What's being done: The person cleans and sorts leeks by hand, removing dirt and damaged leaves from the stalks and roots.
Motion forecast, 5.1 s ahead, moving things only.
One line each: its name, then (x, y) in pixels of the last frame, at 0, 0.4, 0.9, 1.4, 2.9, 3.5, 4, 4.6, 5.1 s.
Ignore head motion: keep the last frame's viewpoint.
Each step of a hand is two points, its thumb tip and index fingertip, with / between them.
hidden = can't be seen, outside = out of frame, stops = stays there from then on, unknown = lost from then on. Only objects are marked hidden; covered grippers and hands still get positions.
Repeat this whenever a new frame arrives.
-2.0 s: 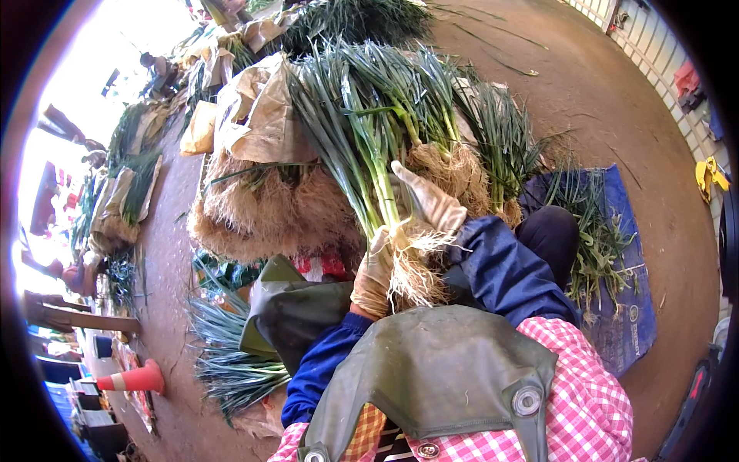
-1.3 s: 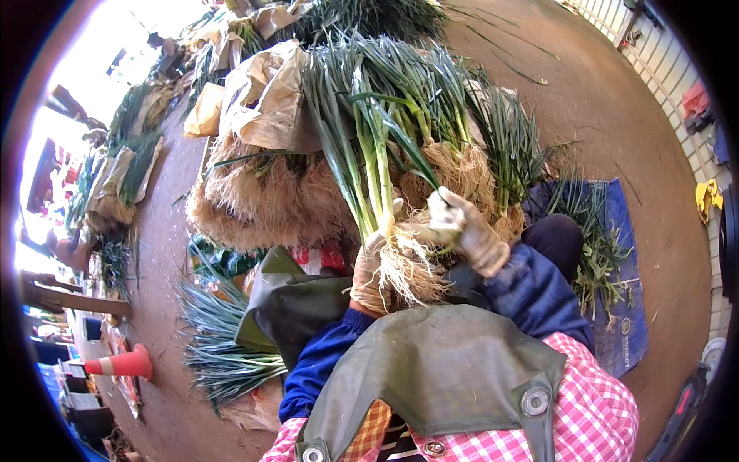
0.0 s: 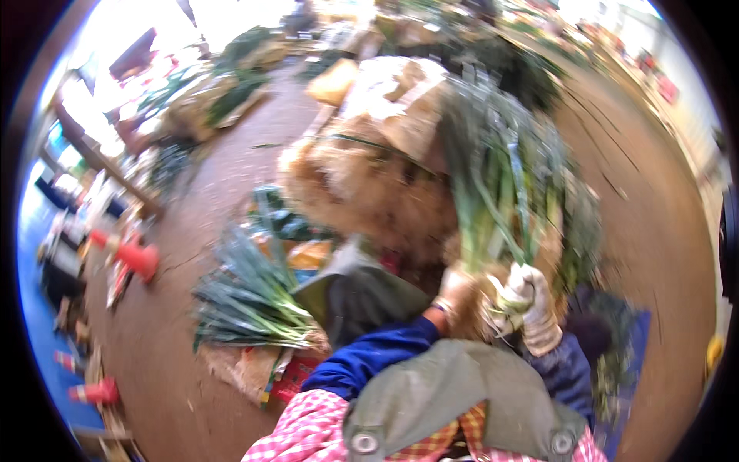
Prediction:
bunch of leeks: (483, 208) (486, 224) (486, 218) (498, 202) (468, 191) (463, 193) (462, 207) (461, 204) (454, 205)
handful of untrimmed leeks: hidden hidden hidden hidden (522, 193) (544, 192) hidden hidden hidden
single leek: hidden hidden hidden hidden hidden (501, 195) (497, 208) (486, 213) (493, 216)
leek leaf: (499, 225) (641, 321) hidden hidden hidden hidden hidden hidden hidden
left hand: (486, 275)/(488, 264) (485, 281)/(489, 266) (475, 267)/(481, 265) (499, 234)/(508, 236) (482, 243)/(492, 242) (480, 246)/(488, 242) (478, 267)/(480, 267) (474, 258)/(475, 258) (465, 259)/(468, 261)
right hand: (527, 275)/(520, 289) (641, 338)/(643, 339) (484, 277)/(483, 276) (495, 326)/(492, 324) (511, 245)/(504, 246) (533, 236)/(538, 231) (481, 243)/(492, 248) (487, 244)/(489, 253) (519, 213)/(530, 214)

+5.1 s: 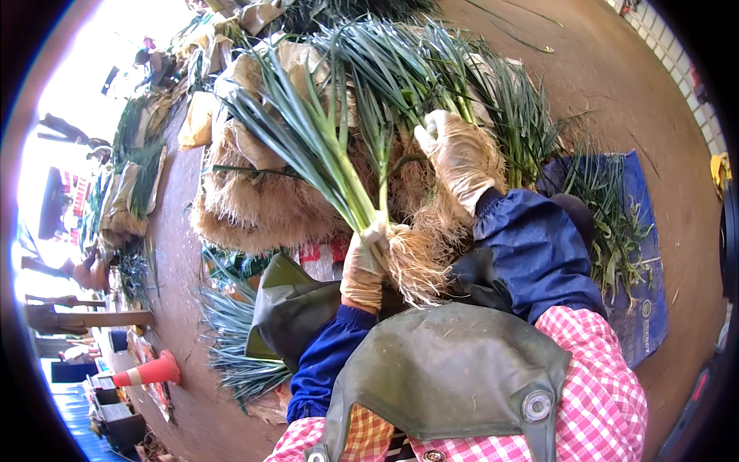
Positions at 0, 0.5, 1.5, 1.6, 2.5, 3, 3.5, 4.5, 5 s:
bunch of leeks: (335, 176) (338, 180) (343, 182) (337, 182) (359, 182) (356, 176) (356, 178) (353, 172) (348, 177)
single leek: hidden hidden (425, 137) (425, 137) (425, 137) (425, 137) (425, 137) (428, 140) (398, 140)
leek leaf: hidden hidden (398, 209) (395, 215) (429, 188) (447, 173) hidden hidden hidden
left hand: (377, 222)/(385, 220) (406, 237)/(418, 228) (384, 235)/(394, 216) (381, 236)/(392, 216) (391, 226)/(400, 233) (389, 219)/(405, 211) (386, 217)/(402, 209) (398, 217)/(412, 204) (397, 215)/(403, 214)
right hand: (414, 136)/(430, 130) (397, 168)/(389, 180) (425, 268)/(426, 274) (424, 268)/(426, 275) (410, 244)/(413, 235) (490, 256)/(480, 249) (463, 202)/(452, 176) (440, 198)/(448, 190) (407, 162)/(407, 190)

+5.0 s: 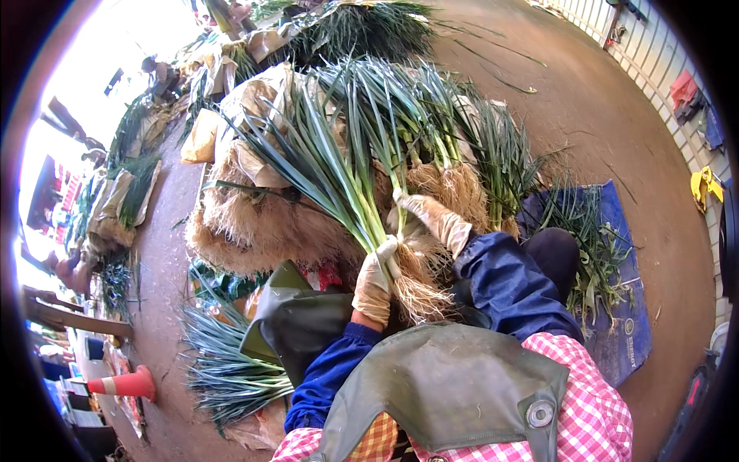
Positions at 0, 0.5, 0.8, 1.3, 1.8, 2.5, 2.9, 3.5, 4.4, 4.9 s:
bunch of leeks: (346, 202) (353, 204) (354, 192) (343, 190) (350, 196) (362, 205) (355, 204) (362, 207) (361, 204) (316, 206)
leek leaf: hidden (417, 222) hidden hidden hidden (399, 198) (559, 200) hidden hidden hidden
left hand: (390, 239)/(395, 239) (396, 241)/(401, 241) (395, 243)/(404, 242) (408, 244)/(413, 251) (408, 243)/(419, 242) (413, 250)/(419, 249) (405, 248)/(410, 246) (407, 251)/(420, 249) (398, 249)/(403, 249) (345, 268)/(354, 266)
right hand: (401, 191)/(399, 217) (419, 270)/(412, 276) (411, 179)/(394, 181) (379, 178)/(379, 182) (405, 177)/(405, 181) (433, 242)/(442, 254) (603, 221)/(609, 216) (424, 269)/(422, 270) (391, 171)/(389, 161) (544, 74)/(531, 74)

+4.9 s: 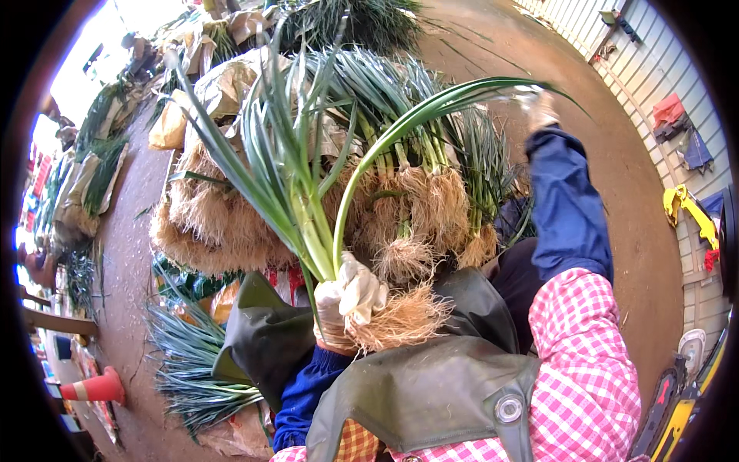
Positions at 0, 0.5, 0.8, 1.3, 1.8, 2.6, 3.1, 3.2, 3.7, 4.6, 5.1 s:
bunch of leeks: (303, 214) (334, 206) (338, 198) (350, 204) (335, 202) (342, 208) (335, 213) (333, 212) (332, 207) (352, 203) (342, 206)
single leek: hidden hidden hidden (389, 167) (410, 162) (385, 174) (383, 190) (382, 194) (381, 176) hidden hidden
leek leaf: hidden hidden hidden hidden hidden hidden (377, 190) (386, 180) hidden hidden (406, 199)
left hand: (335, 286)/(344, 282) (376, 255)/(379, 247) (381, 254)/(388, 251) (385, 254)/(392, 249) (380, 243)/(386, 236) (380, 253)/(386, 245) (377, 248)/(384, 246) (378, 249)/(385, 243) (371, 252)/(375, 232) (397, 245)/(410, 244) (398, 241)/(411, 242)
right hand: (543, 85)/(530, 84) (477, 145)/(476, 154) (422, 146)/(434, 146) (382, 214)/(395, 220) (401, 203)/(407, 214) (378, 167)/(380, 170) (402, 218)/(395, 230) (424, 224)/(418, 236) (393, 232)/(377, 230) (407, 266)/(405, 264) (417, 253)/(415, 253)

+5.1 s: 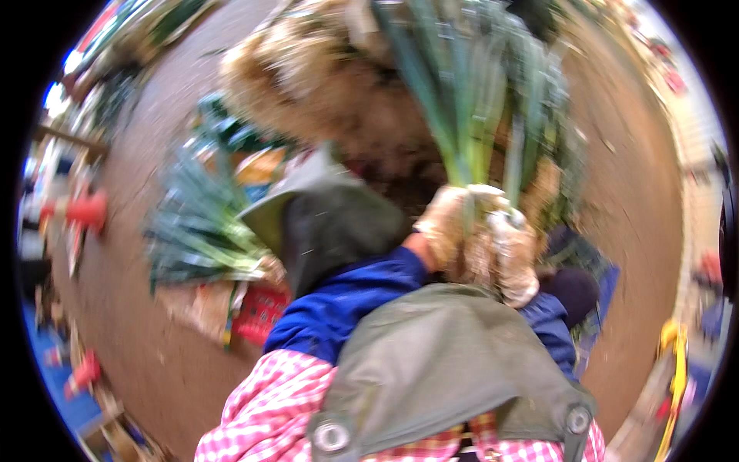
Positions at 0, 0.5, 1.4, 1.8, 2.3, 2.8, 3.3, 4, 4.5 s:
leek leaf: (515, 162) (525, 182) (569, 96) (516, 137) (584, 200) hidden hidden hidden hidden
left hand: (498, 192)/(506, 200) (474, 180)/(482, 182) (492, 194)/(495, 201) (479, 192)/(483, 196) (473, 187)/(477, 188) (474, 185)/(483, 187) (467, 182)/(480, 185) (468, 185)/(476, 183) (472, 189)/(481, 187)
right hand: (497, 214)/(494, 212) (516, 220)/(510, 219) (520, 126)/(517, 117) (522, 165)/(511, 173) (606, 238)/(597, 253) (519, 184)/(526, 163) (474, 193)/(485, 193) (532, 273)/(529, 275) (478, 244)/(488, 243)

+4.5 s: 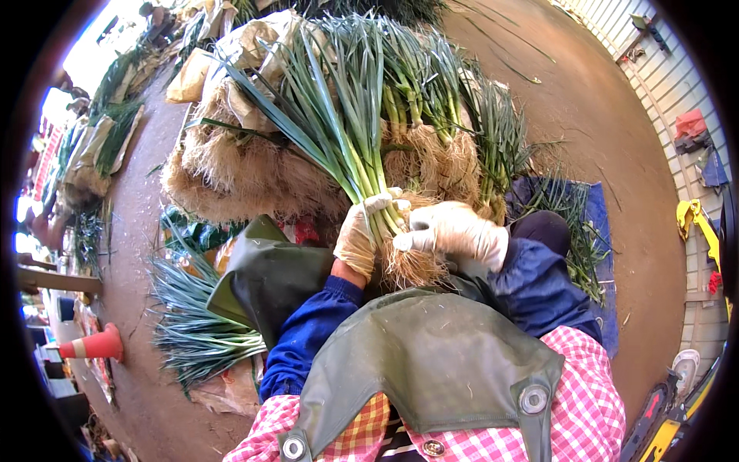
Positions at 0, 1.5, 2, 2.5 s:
bunch of leeks: (353, 156) (377, 151) (310, 100) (153, 5)
left hand: (385, 199)/(397, 192) (387, 225)/(394, 219) (178, 107)/(182, 102) unknown
right hand: (408, 244)/(423, 237) (560, 65)/(556, 66) (476, 149)/(456, 164) (578, 127)/(557, 121)

